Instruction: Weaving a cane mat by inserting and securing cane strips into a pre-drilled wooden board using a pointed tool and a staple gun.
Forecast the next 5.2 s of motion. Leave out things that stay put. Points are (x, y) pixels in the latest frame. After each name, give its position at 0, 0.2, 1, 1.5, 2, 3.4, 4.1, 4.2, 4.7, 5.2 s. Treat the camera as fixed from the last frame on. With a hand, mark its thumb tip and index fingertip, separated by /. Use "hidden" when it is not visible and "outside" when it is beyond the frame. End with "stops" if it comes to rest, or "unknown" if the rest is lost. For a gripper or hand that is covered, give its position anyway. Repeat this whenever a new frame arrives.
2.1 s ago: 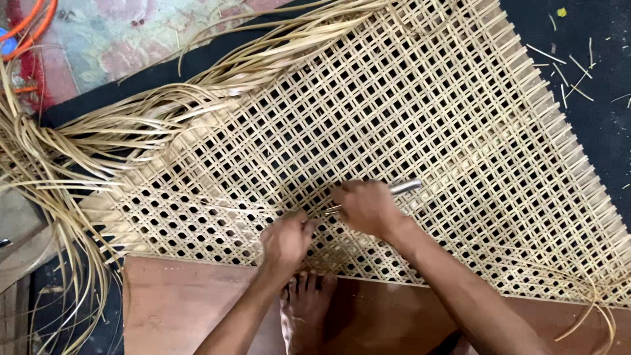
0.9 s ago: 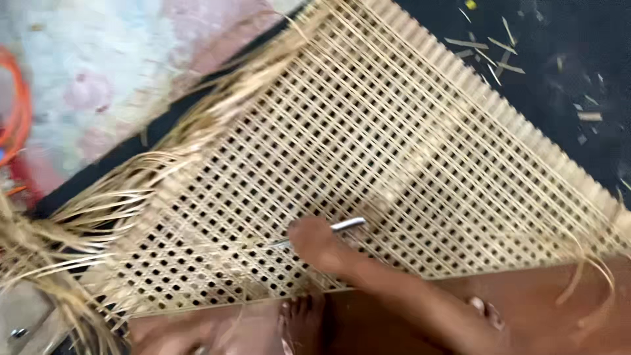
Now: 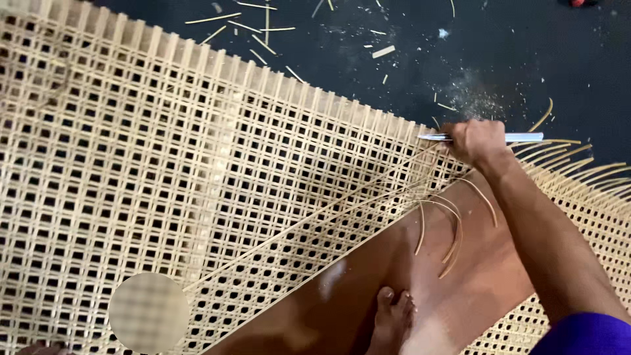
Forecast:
pointed metal weaving tool: (480, 137) (488, 139) (181, 314) (174, 275) (178, 289) (204, 273) (236, 269) (224, 287) (226, 244) (218, 239)
long thin cane strip: (315, 213) (310, 216) (146, 345) (130, 335) (126, 315) (124, 315) (189, 291) (180, 301) (173, 306) (172, 301)
left hand: (374, 299)/(400, 290) (389, 318)/(400, 310) outside/(144, 348) (135, 348)/(143, 351) (142, 332)/(129, 322) outside (161, 311)/(160, 298) (181, 314)/(180, 298) (184, 319)/(177, 311) (178, 314)/(170, 306)
right hand: (445, 138)/(450, 140) (463, 136)/(461, 135) (140, 335)/(156, 313) (149, 301)/(153, 292) (162, 310)/(159, 296) (186, 284)/(181, 275) (205, 294)/(212, 281) (199, 313)/(208, 297) (193, 273)/(201, 262) (196, 276)/(194, 265)

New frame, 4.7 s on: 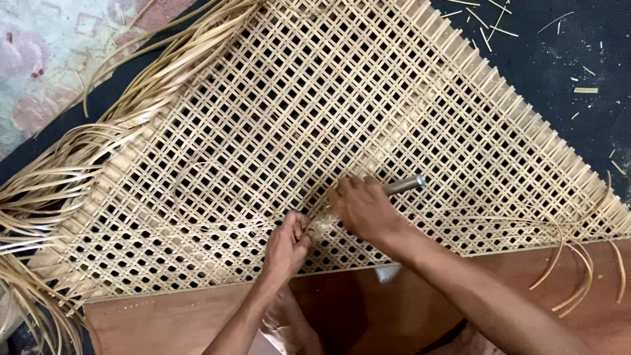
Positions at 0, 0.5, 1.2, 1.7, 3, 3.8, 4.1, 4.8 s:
pointed metal weaving tool: (375, 193) (368, 186) (383, 208) (349, 210) (625, 191) (328, 208) (309, 195) (272, 174)
long thin cane strip: (308, 223) (310, 218) (335, 213) (278, 236) (440, 202) (299, 200) (285, 191) (258, 173)
left hand: (313, 237)/(308, 228) (311, 231)/(307, 221) (308, 216)/(306, 202) (234, 320)/(222, 337) (289, 224)/(285, 207) (254, 248)/(246, 234) (246, 243)/(233, 233) (243, 240)/(228, 229)
right hand: (338, 203)/(344, 198) (337, 208)/(336, 198) (365, 223)/(372, 215) (318, 213)/(329, 218) (579, 202)/(580, 186) (309, 215)/(291, 202) (298, 202)/(275, 185) (261, 182)/(242, 169)

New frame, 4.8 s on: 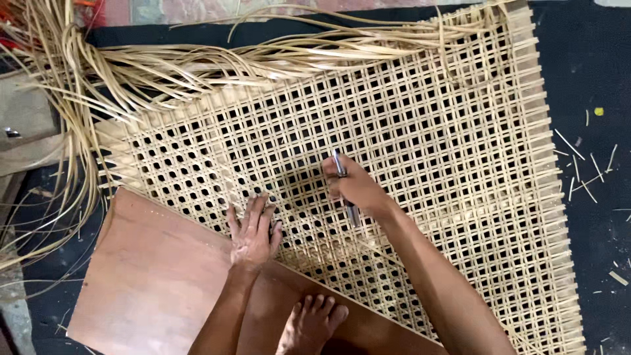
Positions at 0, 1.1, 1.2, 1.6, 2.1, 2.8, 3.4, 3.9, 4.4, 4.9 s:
pointed metal weaving tool: (346, 188) (331, 214) (344, 210) (371, 231) (371, 207) (356, 199) (350, 171) (341, 142) (380, 208) (410, 283)
long thin cane strip: (335, 179) (318, 202) (322, 198) (352, 217) (354, 192) (342, 182) (336, 158) (330, 131) (360, 193) (374, 258)
left hand: (280, 221)/(274, 204) (273, 220)/(269, 205) (274, 221)/(270, 206) (276, 219)/(271, 207) (275, 221)/(272, 209) (274, 220)/(271, 208) (273, 222)/(271, 210) (274, 222)/(272, 211) (272, 222)/(271, 211) (367, 258)/(374, 254)
right hand: (335, 189)/(323, 168) (320, 213)/(312, 192) (327, 208)/(318, 189) (353, 229)/(346, 210) (352, 208)/(345, 184) (341, 195)/(337, 173) (336, 169)/(332, 152) (331, 147)/(326, 123) (361, 204)/(353, 185) (393, 281)/(387, 274)

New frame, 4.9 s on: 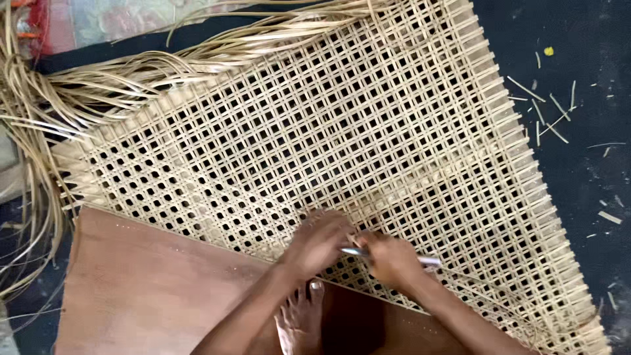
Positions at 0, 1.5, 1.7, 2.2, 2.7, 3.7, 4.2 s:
pointed metal weaving tool: (390, 256) (409, 230) (399, 225) (402, 228) (404, 230) (429, 243) (415, 223)
long thin cane strip: (351, 238) (311, 239) (313, 239) (314, 229) (321, 225) (351, 233) (351, 227)
left hand: (344, 239)/(350, 233) (313, 247)/(312, 249) (319, 250)/(314, 256) (320, 241)/(316, 251) (326, 234)/(320, 242) (356, 247)/(351, 252) (348, 235)/(349, 235)
right hand: (373, 258)/(367, 251) (371, 225)/(372, 221) (368, 226)/(360, 218) (365, 231)/(363, 224) (369, 239)/(367, 222) (386, 245)/(397, 240) (375, 229)/(379, 220)

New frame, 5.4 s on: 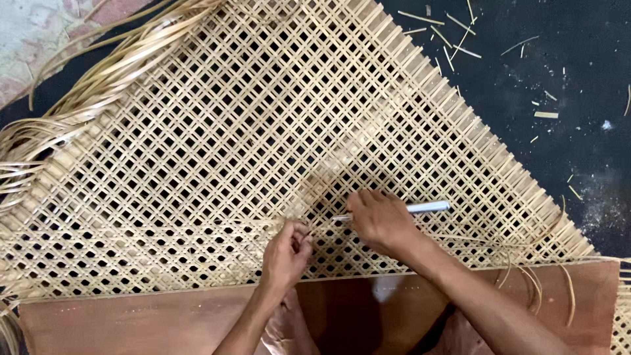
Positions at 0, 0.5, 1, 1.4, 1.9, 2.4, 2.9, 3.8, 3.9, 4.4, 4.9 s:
pointed metal weaving tool: (391, 212) (390, 202) (380, 227) (410, 222) (390, 200) (408, 216) (393, 197) (406, 203) (408, 206) (408, 219) (383, 217)
long thin cane strip: (308, 229) (316, 222) (329, 220) (344, 232) (330, 222) (330, 228) (329, 228) (331, 225) (334, 218) (356, 221) (307, 230)
left hand: (306, 243)/(307, 233) (319, 225)/(313, 214) (318, 223)/(311, 202) (339, 243)/(339, 238) (334, 233)/(330, 212) (339, 234)/(331, 222) (337, 229)/(329, 222) (339, 227)/(330, 220) (344, 224)/(334, 212) (326, 226)/(323, 218) (264, 291)/(261, 290)
right hand: (349, 214)/(351, 217) (343, 220)/(352, 209) (360, 230)/(360, 219) (368, 226)/(376, 220) (359, 220)/(356, 209) (368, 223)/(366, 212) (367, 217)/(361, 210) (373, 217)/(370, 215) (369, 215)/(369, 207) (390, 226)/(392, 226) (360, 220)/(359, 223)

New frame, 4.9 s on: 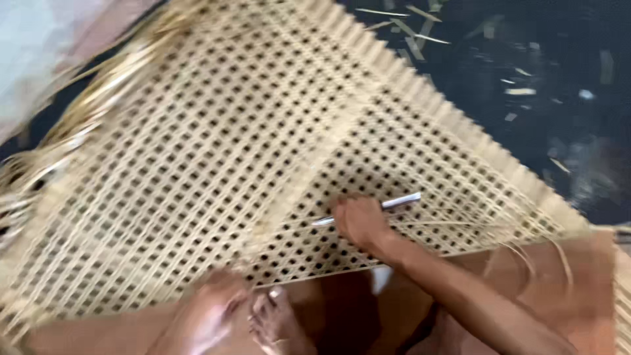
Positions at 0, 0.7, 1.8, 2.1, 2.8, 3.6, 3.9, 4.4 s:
pointed metal weaving tool: (367, 209) (610, 224) (389, 194) (406, 186) (413, 192) (423, 200) (401, 185) (405, 209)
long thin cane strip: (291, 229) (416, 212) (336, 236) (335, 212) (342, 212) (350, 223) (349, 219) (341, 217)
left hand: (251, 292)/(247, 292) (295, 217)/(303, 207) (340, 239)/(338, 251) (342, 230)/(334, 228) (348, 222)/(341, 223) (355, 238)/(351, 225) (357, 226)/(351, 220) (343, 240)/(327, 237)
right hand: (345, 214)/(344, 217) (562, 198)/(575, 218) (360, 207)/(362, 206) (370, 211)/(371, 196) (368, 214)/(373, 195) (384, 208)/(384, 205) (371, 207)/(376, 203) (385, 210)/(384, 211)

